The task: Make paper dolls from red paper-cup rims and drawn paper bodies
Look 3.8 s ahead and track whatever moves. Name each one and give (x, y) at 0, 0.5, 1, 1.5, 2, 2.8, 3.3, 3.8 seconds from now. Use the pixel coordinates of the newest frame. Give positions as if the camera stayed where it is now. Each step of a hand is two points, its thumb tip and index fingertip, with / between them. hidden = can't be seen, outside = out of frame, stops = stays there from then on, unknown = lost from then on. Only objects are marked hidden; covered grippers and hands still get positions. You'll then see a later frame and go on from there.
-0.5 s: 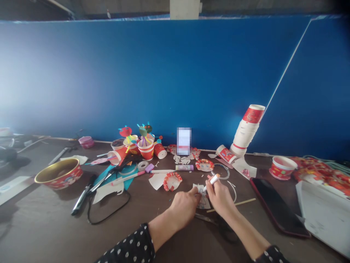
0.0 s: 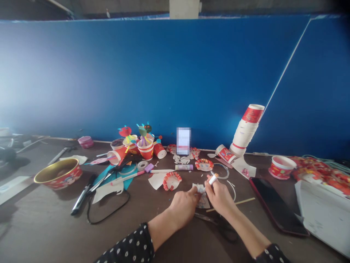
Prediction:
right hand: (207, 182)/(205, 182) (207, 183)/(206, 184) (207, 185)/(206, 186) (207, 187)/(205, 187) (206, 187)/(204, 187) (205, 187)/(204, 191) stops

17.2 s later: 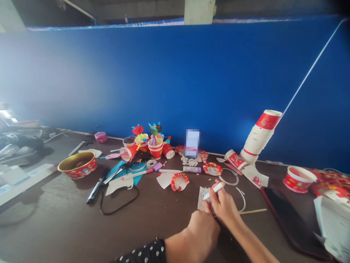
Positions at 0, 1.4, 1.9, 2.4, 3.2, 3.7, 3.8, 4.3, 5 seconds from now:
white marker pen with orange end: (214, 191) (214, 191) (214, 192) (223, 186) stops
right hand: (210, 189)/(210, 188) (211, 190)/(209, 190) (209, 191)/(209, 193) (217, 184)/(215, 185) (215, 184)/(214, 181) stops

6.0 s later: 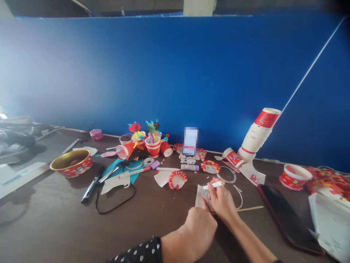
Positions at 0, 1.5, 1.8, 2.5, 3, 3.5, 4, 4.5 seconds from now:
small drawn paper doll body cutout: (205, 194) (192, 195) stops
left hand: (206, 225)/(208, 220) (200, 221)/(200, 203) (200, 221)/(202, 205) (200, 221)/(201, 205) (200, 221)/(201, 204) (200, 223)/(201, 205) (200, 221)/(201, 204) (201, 222)/(202, 207)

